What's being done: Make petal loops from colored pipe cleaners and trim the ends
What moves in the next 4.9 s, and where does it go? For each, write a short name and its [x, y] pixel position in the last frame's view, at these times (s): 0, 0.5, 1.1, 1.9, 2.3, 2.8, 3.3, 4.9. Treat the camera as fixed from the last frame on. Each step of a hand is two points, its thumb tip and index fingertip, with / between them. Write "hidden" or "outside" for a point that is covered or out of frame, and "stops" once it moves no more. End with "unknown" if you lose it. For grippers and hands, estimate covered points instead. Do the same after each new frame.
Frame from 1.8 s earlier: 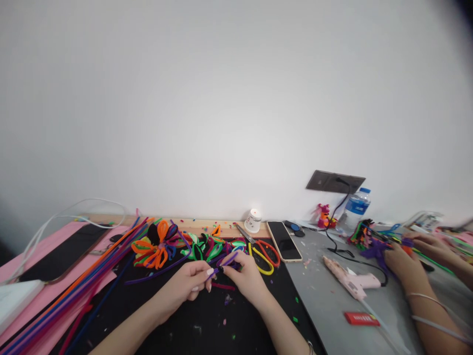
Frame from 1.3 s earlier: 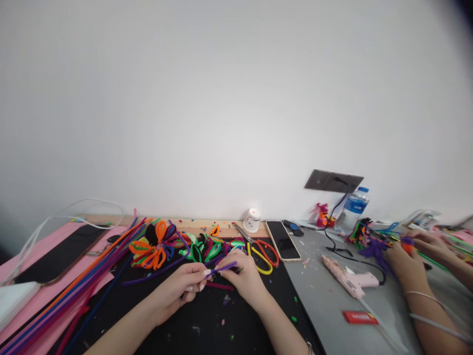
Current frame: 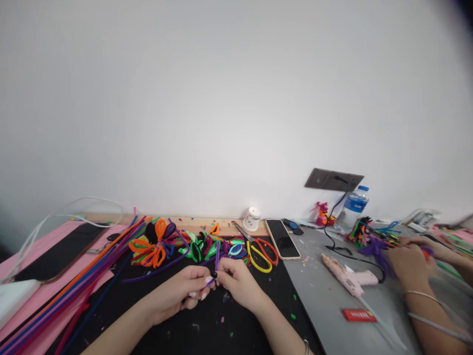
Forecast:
left hand: [215, 277]/[208, 287] [215, 276]/[206, 287] [217, 277]/[210, 288] [212, 269]/[210, 285] [212, 264]/[207, 279] [218, 272]/[210, 285] [213, 273]/[208, 292] unknown
right hand: [216, 274]/[223, 284] [215, 274]/[217, 281] [215, 274]/[222, 284] [222, 258]/[223, 276] [218, 269]/[218, 259] [216, 273]/[220, 272] [217, 272]/[221, 276] unknown

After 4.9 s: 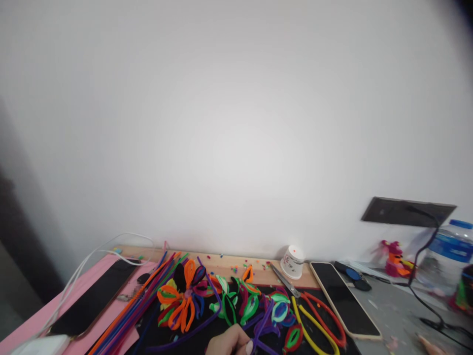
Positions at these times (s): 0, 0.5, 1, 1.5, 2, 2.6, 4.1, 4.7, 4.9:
purple pipe cleaner petal: hidden hidden [262, 333] [261, 333] [263, 335] outside [252, 345] [243, 344] [242, 341]

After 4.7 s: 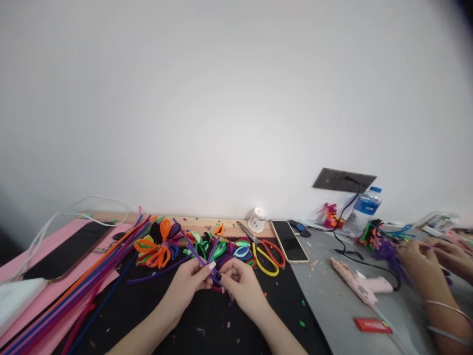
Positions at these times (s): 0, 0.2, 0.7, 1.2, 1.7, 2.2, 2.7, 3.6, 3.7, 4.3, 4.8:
purple pipe cleaner petal: [210, 269] [209, 268] [208, 263] [212, 263] [209, 268] [219, 272] [215, 280] [217, 282] [217, 281] [217, 282] [216, 272]
left hand: [216, 264]/[211, 274] [215, 263]/[209, 274] [215, 260]/[209, 271] [215, 263]/[211, 270] [215, 263]/[217, 258] [214, 278]/[226, 263] [217, 267]/[219, 269] [219, 270]/[216, 279] [218, 270]/[215, 279] [219, 268]/[217, 275] [213, 259]/[208, 270]
right hand: [218, 278]/[222, 277] [218, 281]/[220, 289] [224, 274]/[222, 288] [221, 266]/[222, 272] [222, 273]/[224, 278] [232, 261]/[235, 266] [228, 263]/[232, 268] [227, 263]/[230, 271] [232, 259]/[228, 270] [228, 260]/[234, 268] [234, 264]/[234, 258]

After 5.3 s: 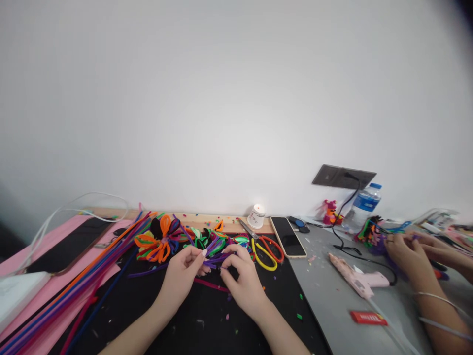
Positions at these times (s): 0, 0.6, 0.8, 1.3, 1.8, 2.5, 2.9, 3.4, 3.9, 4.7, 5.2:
purple pipe cleaner petal: [213, 261] [223, 259] [223, 259] [222, 259] [223, 262] [222, 259] [220, 261] [222, 260] [221, 260] stops
left hand: [209, 253]/[204, 261] [216, 259]/[212, 266] [216, 259]/[213, 267] [215, 260]/[211, 264] [216, 261]/[212, 265] stops
right hand: [226, 270]/[224, 274] [237, 252]/[237, 263] [237, 252]/[238, 263] [236, 249]/[233, 260] [232, 253]/[235, 263] [230, 253]/[233, 260] [227, 255]/[230, 263] [230, 251]/[232, 262] [229, 251]/[231, 259] [228, 253]/[228, 263] [226, 256]/[224, 263]

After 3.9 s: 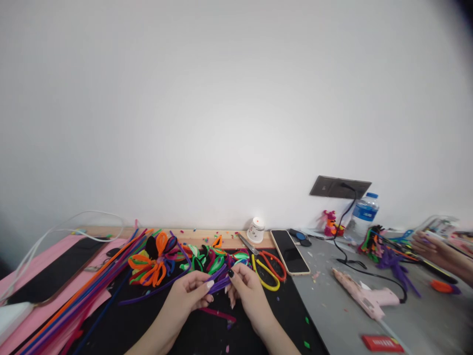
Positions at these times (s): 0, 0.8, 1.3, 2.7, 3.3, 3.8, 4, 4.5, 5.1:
purple pipe cleaner petal: [220, 281] [219, 284] [216, 281] [219, 293] [219, 301] [224, 283] [224, 284] [214, 293] [215, 299]
left hand: [214, 282]/[211, 283] [216, 284]/[212, 285] [214, 281]/[213, 283] [226, 298]/[216, 300] [224, 301]/[219, 306] [216, 293]/[221, 281] [213, 292]/[218, 285] [216, 295]/[223, 289] [216, 297]/[215, 318]
right hand: [228, 270]/[230, 279] [227, 273]/[227, 284] [225, 277]/[223, 284] [218, 285]/[224, 289] [223, 284]/[225, 287] [235, 267]/[236, 276] [234, 268]/[236, 278] [223, 281]/[227, 286] [219, 293]/[222, 291]

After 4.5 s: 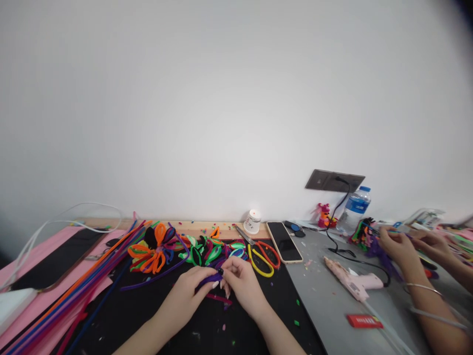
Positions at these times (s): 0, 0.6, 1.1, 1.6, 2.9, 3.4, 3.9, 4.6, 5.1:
purple pipe cleaner petal: [212, 279] [213, 284] [214, 284] hidden [216, 282] [217, 282] [207, 304] [220, 280] [219, 282]
left hand: [214, 280]/[220, 275] [213, 282]/[212, 301] [211, 283]/[212, 299] [208, 290]/[213, 302] [213, 284]/[221, 281] [212, 281]/[219, 288] [220, 289]/[214, 303] [214, 284]/[224, 278] [217, 278]/[218, 294]
right hand: [221, 268]/[224, 272] [216, 279]/[219, 277] [217, 277]/[227, 293] [223, 281]/[230, 291] [222, 270]/[230, 287] [222, 274]/[231, 287] [220, 282]/[231, 299] [223, 273]/[229, 288] [222, 272]/[229, 288]

